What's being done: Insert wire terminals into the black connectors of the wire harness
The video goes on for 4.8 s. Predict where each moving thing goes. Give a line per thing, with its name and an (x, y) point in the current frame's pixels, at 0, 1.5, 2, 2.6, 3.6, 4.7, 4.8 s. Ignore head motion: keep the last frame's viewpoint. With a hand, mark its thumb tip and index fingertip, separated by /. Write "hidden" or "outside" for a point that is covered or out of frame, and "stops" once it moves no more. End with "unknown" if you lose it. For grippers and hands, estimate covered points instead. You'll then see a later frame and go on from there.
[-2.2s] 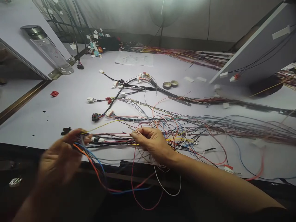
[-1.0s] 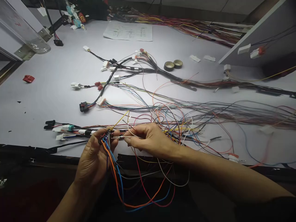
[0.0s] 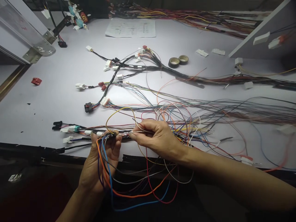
black connector with orange, blue and yellow wires: (106, 135) (122, 101) (119, 100) (124, 102) (126, 105) (126, 102) (125, 102)
black taped wire harness with connectors: (120, 65) (120, 65) (120, 65) (120, 65) (120, 65) (114, 62) (115, 63)
bunch of thin white and red wires with terminals: (138, 131) (146, 134) (170, 88) (140, 103) (141, 105) (141, 102) (141, 101)
left hand: (94, 132)/(108, 131) (119, 93)/(127, 97) (113, 95)/(120, 94) (119, 93)/(128, 97) (124, 94)/(133, 103) (83, 95)/(96, 91) (83, 96)/(96, 91)
right hand: (130, 135)/(135, 139) (136, 140)/(138, 144) (155, 84)/(159, 85) (127, 106)/(127, 94) (129, 101)/(131, 106) (130, 99)/(132, 106) (131, 99)/(132, 106)

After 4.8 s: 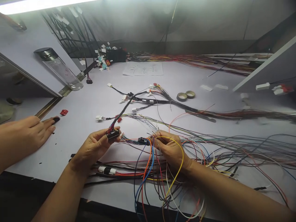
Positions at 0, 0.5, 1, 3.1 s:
left hand: (109, 138)/(117, 129) (108, 139)/(120, 134) (110, 136)/(118, 133) (110, 138)/(117, 137)

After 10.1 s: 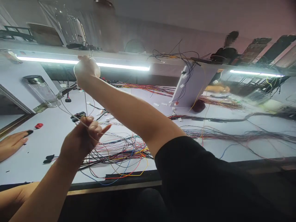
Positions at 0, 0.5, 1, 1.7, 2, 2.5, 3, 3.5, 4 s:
black connector with orange, blue and yellow wires: (79, 117) (65, 128) (64, 132) (57, 142) (52, 144) (55, 150) (54, 152) (59, 146) (54, 148)
bunch of thin white and red wires with terminals: (86, 102) (92, 122) (90, 126) (75, 138) (71, 138) (70, 145) (69, 145) (72, 140) (68, 140)
left hand: (89, 117)/(89, 122) (83, 125)/(82, 126) (80, 128)/(80, 128) (78, 138)/(76, 131) (75, 140)/(75, 132) (76, 144)/(72, 140) (77, 143)/(73, 136) (78, 138)/(75, 134) (75, 138)/(71, 133)
right hand: (84, 62)/(74, 63) (108, 88)/(104, 91) (115, 120)/(116, 122) (122, 141)/(122, 142) (113, 144)/(112, 143) (126, 143)/(124, 144) (125, 136)/(124, 137) (118, 131)/(120, 132) (131, 113)/(131, 119)

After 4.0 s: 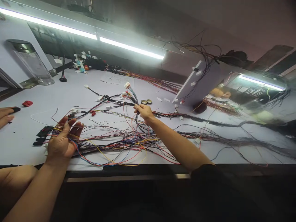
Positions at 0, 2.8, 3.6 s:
black connector with orange, blue and yellow wires: (45, 132) (65, 124) (65, 123)
bunch of thin white and red wires with terminals: (62, 125) (77, 121) (78, 121)
left hand: (70, 123)/(67, 118) (110, 150)/(107, 151) (114, 144)/(109, 146)
right hand: (135, 104)/(133, 111) (147, 143)/(143, 142) (147, 142)/(144, 142)

